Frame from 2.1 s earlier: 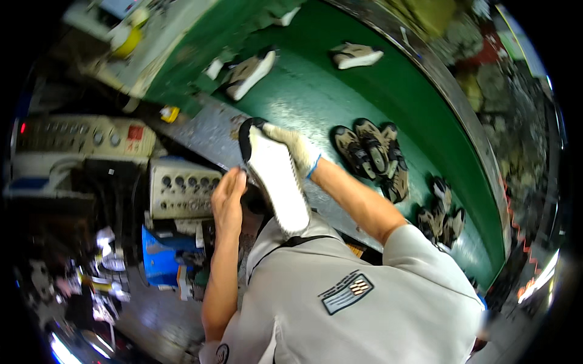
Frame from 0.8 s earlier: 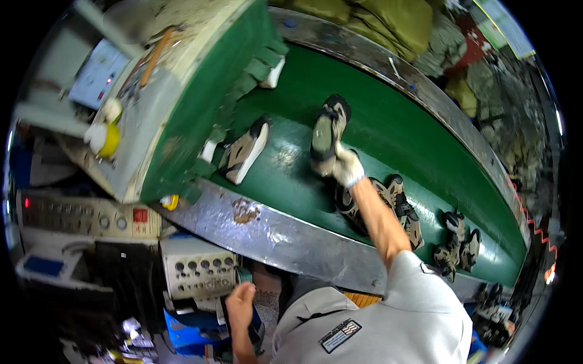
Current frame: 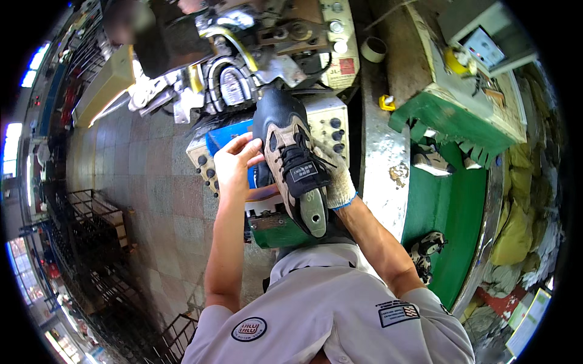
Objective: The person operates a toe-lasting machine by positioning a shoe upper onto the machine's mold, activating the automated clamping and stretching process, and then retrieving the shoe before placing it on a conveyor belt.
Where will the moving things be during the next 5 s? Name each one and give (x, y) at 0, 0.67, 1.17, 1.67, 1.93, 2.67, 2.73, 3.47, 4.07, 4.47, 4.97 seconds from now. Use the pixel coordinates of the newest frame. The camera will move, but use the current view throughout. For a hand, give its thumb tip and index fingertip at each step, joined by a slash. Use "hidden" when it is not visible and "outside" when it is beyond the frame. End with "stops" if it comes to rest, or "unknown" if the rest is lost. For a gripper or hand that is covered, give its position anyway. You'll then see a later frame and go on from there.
tan and black shoe on a last: (291, 161) (237, 120) (237, 122) (237, 123) (241, 123) (236, 121) (233, 122) (236, 124) (238, 122) (239, 128) (239, 128)
tan and black shoe on a last: (262, 176) (262, 176) (262, 176) (262, 176) (262, 176) (262, 176) (262, 176) (262, 176) (262, 176) (262, 176) (235, 210)
left hand: (257, 141)/(252, 136) (221, 126)/(222, 118) (225, 130)/(242, 127) (227, 130)/(245, 128) (233, 130)/(250, 127) (230, 128)/(247, 128) (227, 128)/(244, 129) (235, 131)/(247, 127) (230, 137)/(245, 136) (282, 196)/(273, 192) (252, 217)/(240, 207)
right hand: (315, 148)/(300, 139) (258, 108)/(252, 103) (260, 113)/(253, 109) (261, 112)/(253, 111) (264, 111)/(256, 113) (265, 107)/(256, 107) (262, 108)/(253, 107) (263, 108)/(255, 109) (285, 109)/(275, 111) (363, 163)/(357, 162) (336, 167)/(333, 157)

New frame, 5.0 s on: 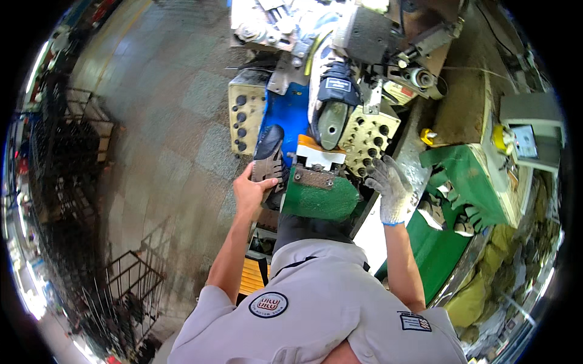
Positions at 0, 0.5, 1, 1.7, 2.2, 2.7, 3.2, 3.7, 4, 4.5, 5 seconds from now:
tan and black shoe on a last: (269, 166) (354, 168) (382, 217) (400, 270) stops
tan and black shoe on a last: (432, 212) (432, 212) (432, 212) (432, 212) (429, 213) (408, 183) (346, 120) (332, 81) (329, 80) (325, 82) (331, 89)
left hand: (277, 180)/(265, 165) (343, 215)/(329, 178) (405, 191)/(406, 187) (363, 206)/(362, 199) (346, 211)/(343, 207) (399, 135)/(394, 135) (309, 95)/(306, 85) (307, 77)/(314, 80) (303, 78)/(318, 89) (303, 82)/(314, 89) (316, 94)/(322, 89)
right hand: (393, 169)/(386, 158) (377, 168)/(392, 114) (439, 223)/(432, 192) (421, 239)/(418, 248) (428, 211)/(424, 208) (414, 177)/(404, 168) (368, 116)/(355, 104) (352, 78)/(343, 73) (349, 81)/(336, 79) (347, 86)/(329, 85) (351, 84)/(339, 92)

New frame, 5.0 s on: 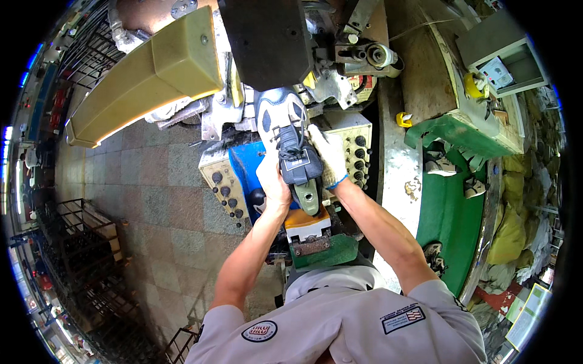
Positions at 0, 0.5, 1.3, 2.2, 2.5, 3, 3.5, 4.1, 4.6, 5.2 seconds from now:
tan and black shoe on a last: (258, 199) (258, 199) (255, 254) (423, 234) (432, 237) (431, 244) stops
tan and black shoe on a last: (439, 165) (439, 165) (439, 165) (439, 165) (439, 165) (437, 171) (407, 186) (309, 162) (286, 145) (285, 146)
left hand: (281, 153)/(285, 143) (253, 198)/(247, 193) (258, 266)/(245, 248) (440, 216)/(431, 209) (399, 217)/(394, 208) (365, 234)/(361, 230) (373, 145)/(367, 138) (260, 147)/(251, 135) (255, 145)/(274, 144) (264, 147)/(275, 144)
right hand: (310, 126)/(303, 139) (368, 148)/(352, 143) (390, 196)/(372, 184) (452, 217)/(440, 206) (444, 210)/(442, 216) (430, 171)/(427, 170) (408, 183)/(392, 174) (330, 153)/(312, 138) (304, 139)/(294, 130) (303, 135)/(293, 133)

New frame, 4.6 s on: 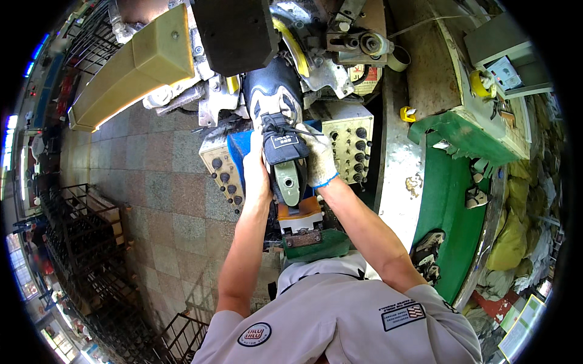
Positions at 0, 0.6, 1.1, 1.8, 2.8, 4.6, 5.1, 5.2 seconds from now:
tan and black shoe on a last: hidden hidden hidden (273, 206) (426, 234) (439, 248) stops
tan and black shoe on a last: (279, 135) (277, 136) (281, 138) (276, 157) (276, 157) hidden hidden hidden
tan and black shoe on a last: (476, 197) (476, 197) (476, 197) (476, 197) (476, 197) (449, 204) (318, 177) (303, 169)
left hand: (251, 134)/(270, 134) (260, 136)/(272, 134) (260, 148)/(268, 143) (284, 212)/(271, 210) (421, 208)/(419, 197) (423, 171)/(417, 162) (276, 163)/(266, 149) (262, 160)/(252, 145)
right hand: (300, 130)/(291, 121) (299, 125)/(290, 124) (313, 131)/(307, 124) (375, 175)/(366, 167) (441, 211)/(422, 193) (444, 201)/(439, 194) (340, 164)/(324, 151) (326, 154)/(312, 139)

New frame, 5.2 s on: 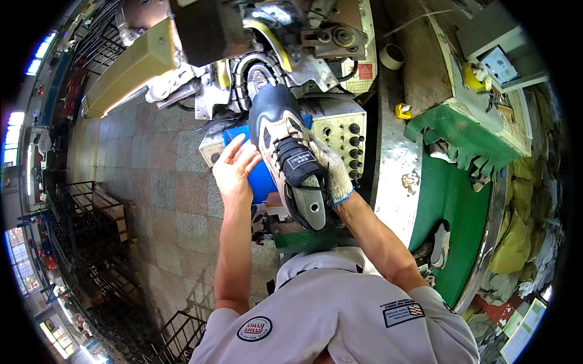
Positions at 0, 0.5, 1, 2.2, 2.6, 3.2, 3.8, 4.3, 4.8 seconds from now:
tan and black shoe on a last: (288, 157) (267, 122) (263, 122) (270, 132) (266, 123) (266, 124) (265, 125) (269, 134) (269, 134)
left hand: (252, 149)/(243, 136) (252, 128)/(267, 124) (247, 128)/(259, 123) (254, 125)/(273, 121) (251, 125)/(270, 127) (255, 128)/(271, 127) (255, 127)/(272, 119) (284, 221)/(272, 212) (275, 224)/(273, 222)
right hand: (311, 143)/(300, 130) (291, 110)/(285, 107) (290, 114)/(279, 110) (297, 112)/(286, 114) (295, 115)/(283, 111) (295, 114)/(282, 117) (296, 110)/(288, 118) (359, 164)/(352, 157) (353, 180)/(352, 169)

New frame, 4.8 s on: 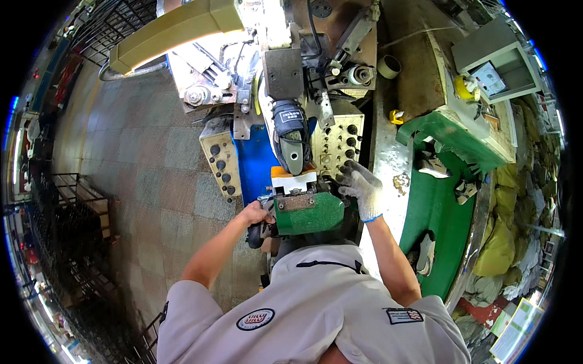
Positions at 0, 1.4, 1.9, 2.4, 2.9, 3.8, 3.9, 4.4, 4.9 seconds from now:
tan and black shoe on a last: (261, 223) (360, 209) (386, 216) (416, 235) stops
tan and black shoe on a last: (432, 166) (432, 166) (432, 166) (432, 166) (430, 173) (307, 143) (299, 135) (279, 112) (278, 113)
left hand: (269, 220)/(267, 218) (408, 191)/(405, 180) (434, 201)/(432, 198) (375, 205)/(370, 203) (354, 201)/(350, 199) (270, 117)/(266, 114) (261, 113)/(256, 107) (251, 106)/(247, 100) (256, 114)/(276, 116)
right hand: (354, 172)/(351, 164) (426, 218)/(399, 191) (441, 216)/(428, 211) (429, 192)/(431, 200) (425, 179)/(422, 174) (330, 131)/(319, 121) (321, 123)/(312, 112) (297, 106)/(291, 97) (299, 106)/(290, 105)

